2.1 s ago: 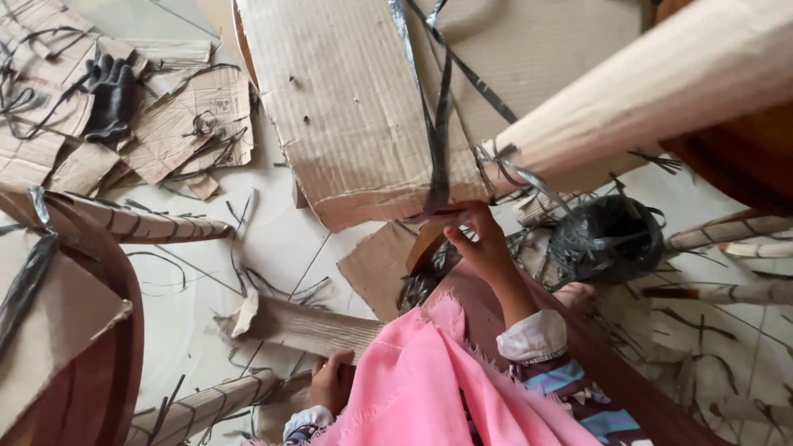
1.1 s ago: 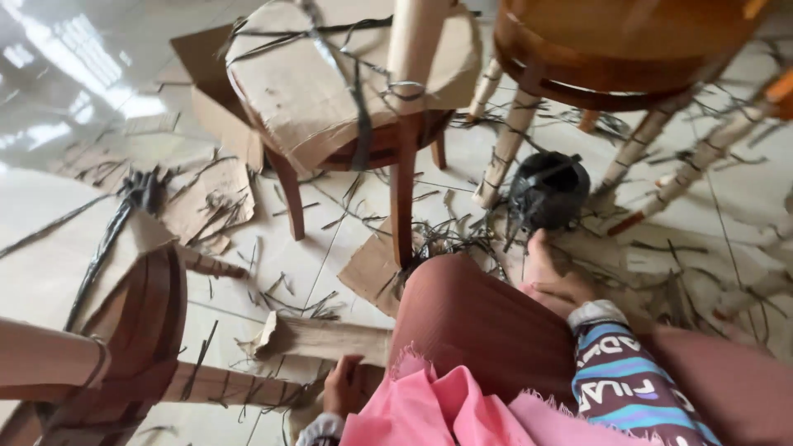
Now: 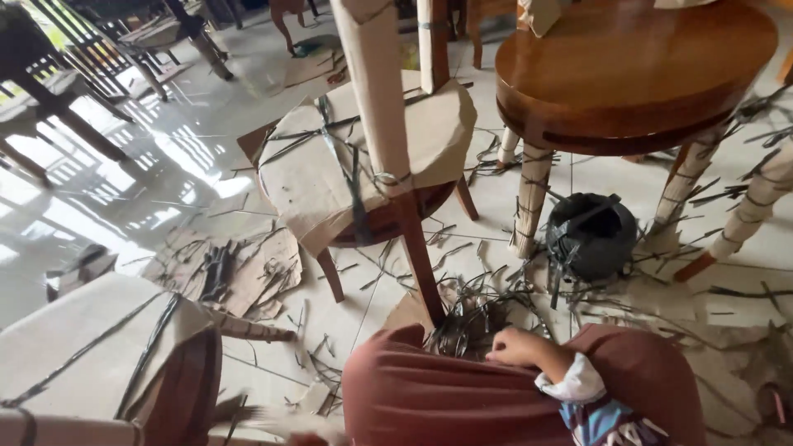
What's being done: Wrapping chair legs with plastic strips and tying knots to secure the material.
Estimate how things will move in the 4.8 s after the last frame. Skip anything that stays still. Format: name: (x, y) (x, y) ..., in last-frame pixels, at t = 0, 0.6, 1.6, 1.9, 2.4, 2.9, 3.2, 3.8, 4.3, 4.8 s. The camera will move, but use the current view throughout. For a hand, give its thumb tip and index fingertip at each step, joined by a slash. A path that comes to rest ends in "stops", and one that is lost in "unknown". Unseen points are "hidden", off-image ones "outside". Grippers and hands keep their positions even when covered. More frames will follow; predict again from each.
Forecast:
torn brown cardboard strip: (378, 363) (403, 281) (412, 264) (415, 266) (410, 271) (407, 272) (409, 275) (406, 278) (441, 287) (459, 267)
thin black plastic strip: hidden hidden hidden hidden (454, 304) (440, 325) (456, 322) (451, 326) (446, 331) (444, 337)
right hand: (483, 355)/(492, 358) (440, 342)/(436, 323) (432, 307)/(439, 300) (433, 346)/(428, 329) (448, 311)/(446, 298) (443, 321)/(435, 319) (459, 324)/(459, 318) (457, 324)/(461, 327) (457, 336)/(460, 342) (454, 331)/(454, 337)

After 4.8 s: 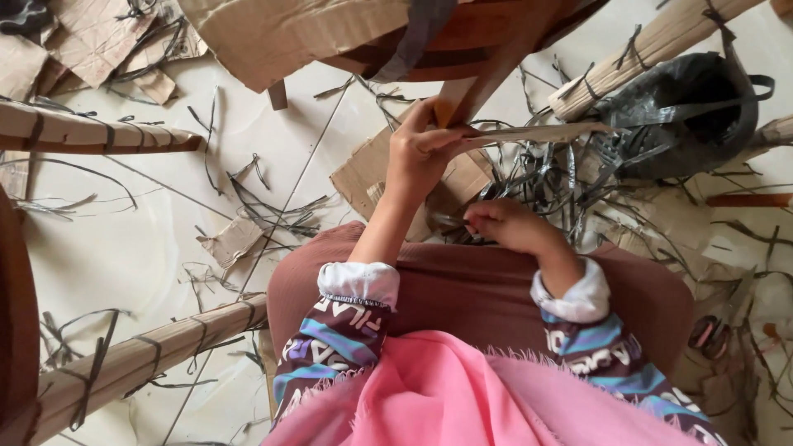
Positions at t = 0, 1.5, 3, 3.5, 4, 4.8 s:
torn brown cardboard strip: (514, 134) (456, 154) (439, 124) (439, 126) (445, 138) (440, 134)
thin black plastic strip: (454, 222) (450, 201) (427, 220) (492, 186) (533, 175) (492, 169)
left hand: (471, 133)/(472, 129) (420, 159)/(423, 150) (404, 141)/(405, 143) (403, 132)/(402, 134) (421, 138)/(415, 129) (425, 143)/(413, 128)
right hand: (471, 220)/(466, 225) (443, 197)/(452, 193) (420, 233)/(437, 218) (502, 181)/(501, 181) (568, 154)/(565, 150) (480, 185)/(482, 181)

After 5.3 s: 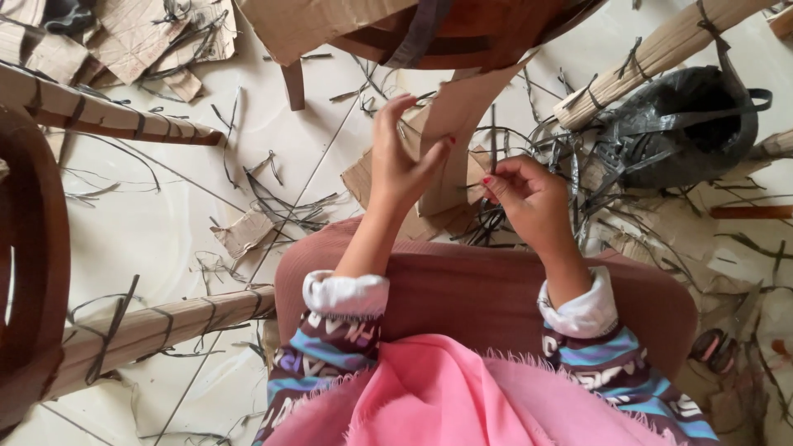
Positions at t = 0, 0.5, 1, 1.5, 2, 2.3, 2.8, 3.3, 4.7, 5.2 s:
torn brown cardboard strip: (451, 134) (430, 123) (465, 134) (465, 137) (456, 157) (458, 125) (460, 127) (462, 123) (471, 115) (468, 97)
thin black plastic strip: (492, 167) (461, 156) (475, 183) (459, 200) (472, 188) (462, 186) (543, 129) (518, 122) (496, 97) (477, 95)
left hand: (448, 140)/(415, 104) (427, 141)/(417, 137) (445, 131)/(442, 131) (449, 138)/(443, 135) (440, 149)/(431, 143) (457, 133)/(437, 119) (456, 133)/(406, 85) (453, 121)/(434, 138) (476, 96)/(465, 102) (500, 141)/(513, 155)
right hand: (487, 177)/(492, 173) (477, 169)/(477, 160) (445, 196)/(472, 165) (443, 195)/(451, 196) (453, 189)/(464, 187) (465, 182)/(479, 170) (559, 139)/(554, 124) (538, 120)/(541, 121) (499, 96)/(518, 95) (477, 119)/(481, 101)

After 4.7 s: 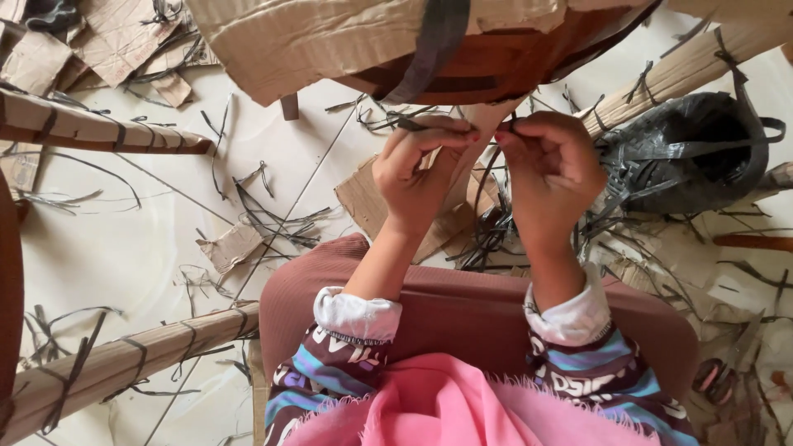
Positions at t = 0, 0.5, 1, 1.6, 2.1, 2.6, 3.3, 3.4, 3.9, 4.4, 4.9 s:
torn brown cardboard strip: (471, 151) (469, 132) (488, 155) (493, 136) (496, 149) (495, 154) (486, 126) stops
thin black plastic strip: (498, 131) (479, 132) (499, 147) (501, 159) (488, 155) (495, 141) (487, 141) (482, 143) (470, 139) (467, 144) (478, 128)
left hand: (476, 131)/(465, 137) (502, 187)/(516, 202) (492, 138)/(500, 137) (491, 138)/(507, 133) (495, 140)/(512, 133) (497, 129)/(491, 124) (459, 138)/(473, 136) (473, 146)/(485, 153) (462, 151)/(472, 153) (440, 164)/(456, 166) (462, 150)/(470, 135)
right hand: (501, 128)/(522, 129) (478, 155)/(483, 137) (509, 163)/(511, 149) (494, 191)/(518, 168) (514, 151)/(509, 153) (503, 147)/(486, 141) (491, 148)/(488, 145) (491, 150)/(489, 147) (478, 163)/(479, 146) (481, 151)/(477, 145) (499, 140)/(486, 138)

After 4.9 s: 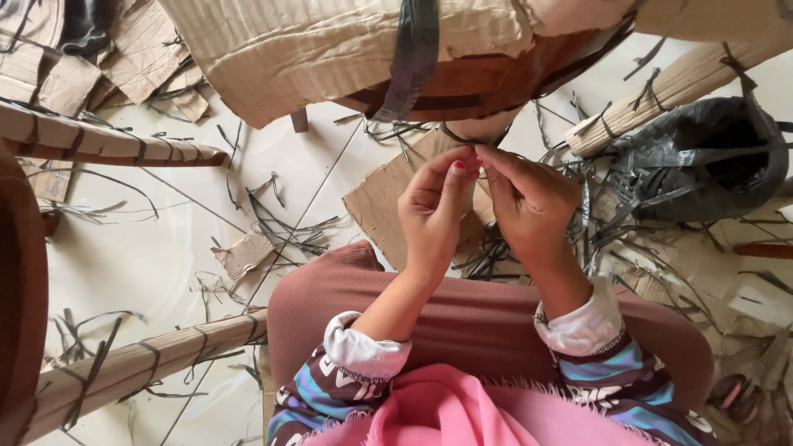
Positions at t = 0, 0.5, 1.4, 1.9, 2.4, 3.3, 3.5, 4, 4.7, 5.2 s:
torn brown cardboard strip: (478, 134) (478, 134) (478, 134) (478, 134) (448, 167) (481, 135) stops
thin black plastic strip: (472, 142) (481, 151) (467, 189) (505, 150) (526, 111) (485, 132) (469, 153) (485, 160) (516, 150) (504, 153)
left hand: (457, 163)/(466, 148) (462, 154)/(476, 154) (468, 178)/(485, 168) (366, 128)/(376, 125) (406, 113)/(431, 101) (454, 168)/(457, 161) (468, 165)/(484, 162) (493, 177)/(500, 168) (486, 146)/(497, 141) (484, 158)/(506, 150)
right hand: (492, 153)/(479, 152) (495, 168)/(503, 147) (481, 208)/(483, 192) (675, 168)/(667, 161) (533, 108)/(521, 112) (489, 137)/(538, 101) (489, 132)/(543, 114) (495, 165)/(500, 142) (523, 170)/(534, 149) (491, 189)/(487, 188)

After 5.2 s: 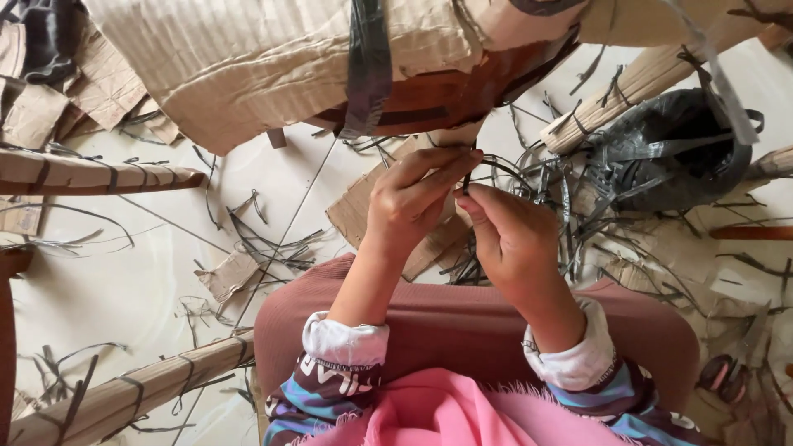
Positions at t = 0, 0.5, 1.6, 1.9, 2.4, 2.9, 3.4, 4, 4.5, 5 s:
thin black plastic strip: (473, 164) (471, 156) (450, 159) (455, 158) (461, 155) (447, 153) (440, 148) (429, 152) (445, 164) (428, 164)
left hand: (454, 170)/(474, 162) (459, 165)/(472, 159) (448, 176)/(458, 176) (449, 174)/(454, 173) (398, 160)/(423, 168) (394, 138)/(399, 145) (402, 141)/(398, 142) (423, 151)/(422, 143) (434, 150)/(438, 156) (435, 165)/(437, 161)
right hand: (464, 200)/(460, 198) (484, 164)/(477, 159) (459, 172)/(474, 175) (474, 167)/(474, 170) (519, 151)/(484, 176) (461, 184)/(440, 194) (466, 152)/(439, 152) (458, 157)/(434, 153) (473, 188)/(435, 197) (448, 163)/(433, 152)

